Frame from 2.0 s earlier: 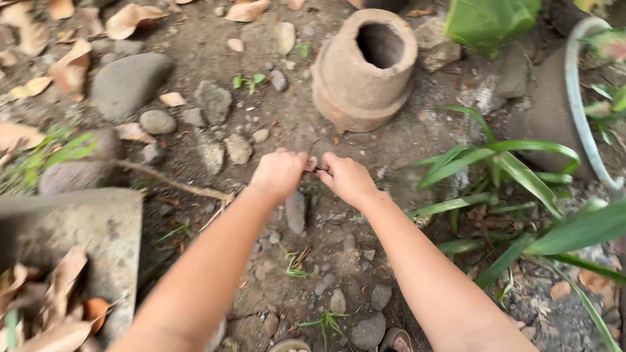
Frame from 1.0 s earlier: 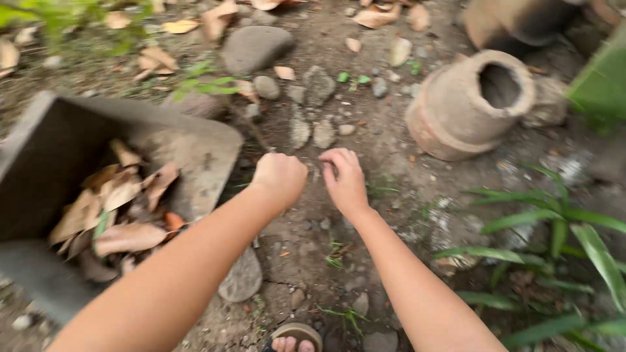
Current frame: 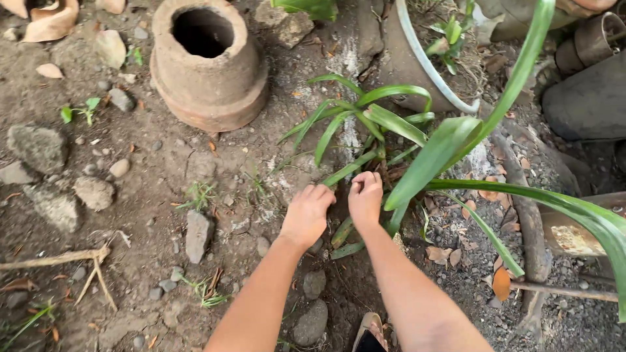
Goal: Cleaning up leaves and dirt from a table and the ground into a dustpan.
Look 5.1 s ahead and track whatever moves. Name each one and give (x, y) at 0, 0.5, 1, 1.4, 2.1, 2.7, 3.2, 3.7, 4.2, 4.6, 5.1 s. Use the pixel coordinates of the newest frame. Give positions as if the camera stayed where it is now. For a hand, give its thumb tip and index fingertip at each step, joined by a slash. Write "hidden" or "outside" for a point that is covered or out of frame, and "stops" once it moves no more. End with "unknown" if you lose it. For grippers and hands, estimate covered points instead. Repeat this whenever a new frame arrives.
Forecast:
long-handled metal dustpan: outside outside outside outside outside outside outside outside outside (192, 291) (226, 270)
bunch of dry leaves and twigs: hidden hidden (343, 184) (293, 150) (328, 180) (78, 273) outside hidden hidden hidden hidden
left hand: (319, 206)/(328, 201) (351, 203)/(359, 196) (344, 191)/(339, 190) (302, 161)/(307, 157) (331, 184)/(332, 188) (62, 284)/(72, 270) outside unknown
right hand: (357, 182)/(356, 181) (375, 188)/(398, 167) (346, 205)/(342, 199) (368, 176)/(375, 153) (367, 176)/(366, 172) (88, 272)/(78, 270) outside outside outside (231, 326)/(236, 321) outside

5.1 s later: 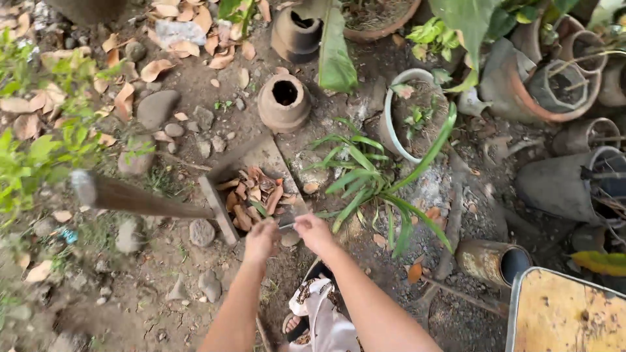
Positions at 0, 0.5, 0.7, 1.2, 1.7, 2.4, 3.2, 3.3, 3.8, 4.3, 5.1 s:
handful of brown dead leaves: hidden (368, 231) (368, 231) (368, 231) (368, 231) (381, 217) (373, 198) (375, 193) (329, 180) (266, 161) hidden
left hand: (271, 226)/(272, 223) (344, 258)/(346, 253) (350, 281)/(349, 277) (383, 262)/(380, 259) (384, 235)/(383, 225) (385, 208)/(389, 205) (385, 202)/(384, 200) (388, 200)/(387, 196) (377, 195)/(378, 187) (303, 184)/(300, 180) (301, 193)/(289, 181)
right hand: (294, 227)/(294, 224) (364, 258)/(361, 254) (381, 276)/(378, 276) (398, 251)/(399, 251) (402, 235)/(404, 231) (402, 221)/(401, 215) (397, 197)/(397, 195) (398, 196)/(398, 193) (392, 198)/(389, 192) (318, 203)/(314, 191) (343, 207)/(340, 201)

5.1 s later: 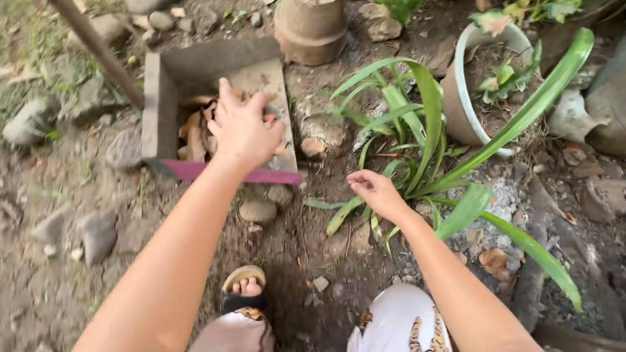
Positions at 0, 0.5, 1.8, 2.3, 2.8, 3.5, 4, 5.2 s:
bunch of orange and brown dry leaves: hidden hidden hidden (502, 306) (493, 312) (480, 291) (490, 283) (476, 241)
left hand: (282, 128)/(267, 101) (355, 249)/(350, 227) (463, 309)/(460, 290) (482, 315)/(477, 298) (461, 306)/(460, 296) (456, 285)/(452, 289) (462, 276)/(457, 263) (461, 238)/(447, 234)
right hand: (352, 188)/(349, 179) (346, 242)/(344, 225) (498, 316)/(524, 306) (496, 314)/(506, 306) (500, 305)/(507, 301) (464, 293)/(466, 285) (522, 255)/(534, 245) (470, 243)/(473, 232)

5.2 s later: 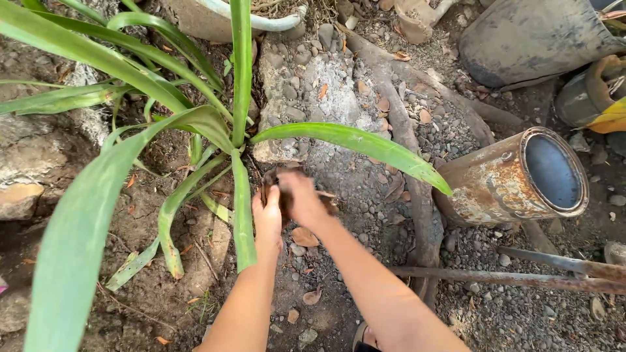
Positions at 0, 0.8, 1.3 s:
bunch of orange and brown dry leaves: (272, 188) (237, 215) (277, 198)
left hand: (272, 187)/(265, 187) (239, 212)/(231, 209) (286, 203)/(278, 199)
right hand: (285, 188)/(287, 172) (279, 212)/(275, 206) (296, 215)/(291, 206)

